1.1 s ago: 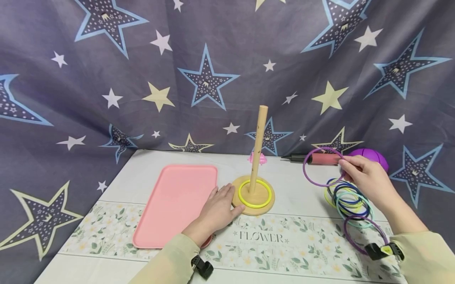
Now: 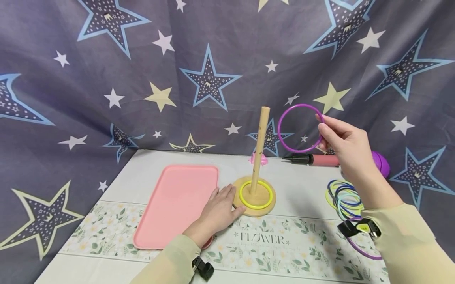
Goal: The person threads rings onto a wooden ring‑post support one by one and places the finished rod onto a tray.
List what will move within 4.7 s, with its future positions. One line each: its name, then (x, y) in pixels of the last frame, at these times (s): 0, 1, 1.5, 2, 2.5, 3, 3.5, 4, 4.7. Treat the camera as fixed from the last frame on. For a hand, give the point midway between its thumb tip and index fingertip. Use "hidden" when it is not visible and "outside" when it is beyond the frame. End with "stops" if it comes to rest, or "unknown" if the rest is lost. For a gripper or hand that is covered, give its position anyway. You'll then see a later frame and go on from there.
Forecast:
purple plastic ring: (301, 129) (271, 118) (267, 125) (264, 137) (262, 152) (260, 164) (258, 175) (256, 187) (257, 191)
right hand: (311, 122) (283, 113) (277, 120) (274, 132) (271, 146) (268, 158) (266, 169) (263, 178) (263, 183)

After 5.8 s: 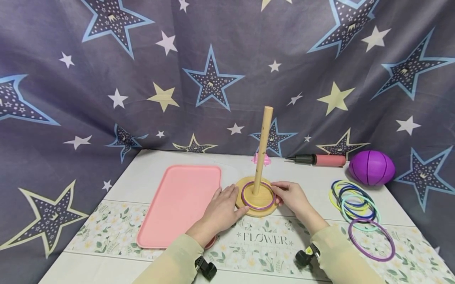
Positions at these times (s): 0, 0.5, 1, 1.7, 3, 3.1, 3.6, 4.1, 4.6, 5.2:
purple plastic ring: (372, 240) (372, 240) (372, 240) (372, 240) (372, 240) (372, 240) (372, 241) (374, 241) (375, 240) (375, 219)
right hand: (266, 185) (276, 182) (300, 184) (340, 197) (379, 223) (378, 224) (373, 226) (373, 227) (377, 224) (377, 207)

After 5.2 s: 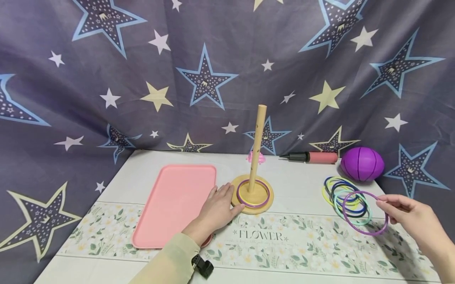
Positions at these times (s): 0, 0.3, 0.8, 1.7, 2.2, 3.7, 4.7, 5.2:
purple plastic ring: (365, 213) (357, 197) (337, 167) (297, 129) (282, 119) (259, 154) (255, 186) (256, 191)
right hand: (367, 201) (362, 185) (346, 158) (306, 122) (291, 113) (267, 148) (262, 178) (261, 182)

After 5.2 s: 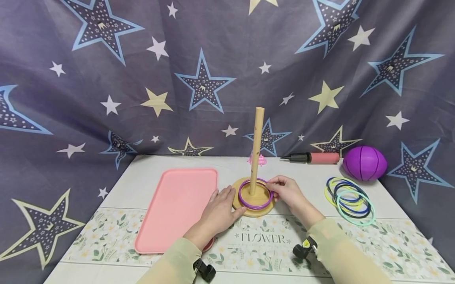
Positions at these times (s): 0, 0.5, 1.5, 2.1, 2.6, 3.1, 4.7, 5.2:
right hand: (261, 184) (262, 185) (278, 181) (304, 183) (327, 184) (349, 187) (363, 204) (364, 198)

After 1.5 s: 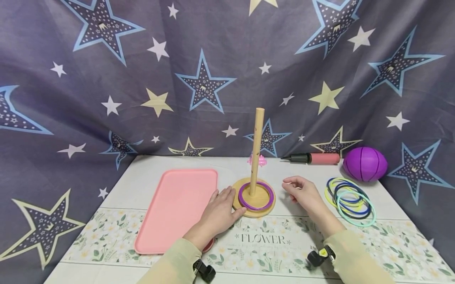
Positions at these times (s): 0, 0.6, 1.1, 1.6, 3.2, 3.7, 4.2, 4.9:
mint green plastic ring: (357, 209) (357, 209) (357, 209) (357, 209) (356, 213) (357, 210) (356, 200) (345, 172)
right hand: (278, 182) (304, 183) (327, 185) (350, 188) (364, 205) (364, 199) (363, 193) (356, 164)

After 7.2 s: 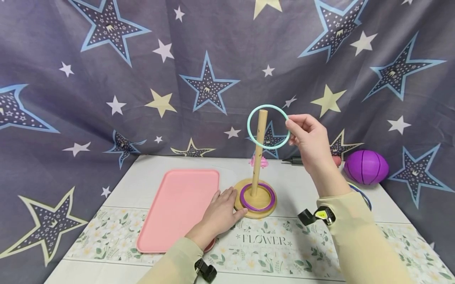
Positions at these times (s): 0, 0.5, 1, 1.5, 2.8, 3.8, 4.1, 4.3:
mint green plastic ring: (269, 127) (266, 137) (264, 150) (262, 167) (258, 192) stops
right hand: (281, 120) (277, 130) (274, 144) (271, 161) (266, 184) (266, 186) (271, 184) (276, 182)

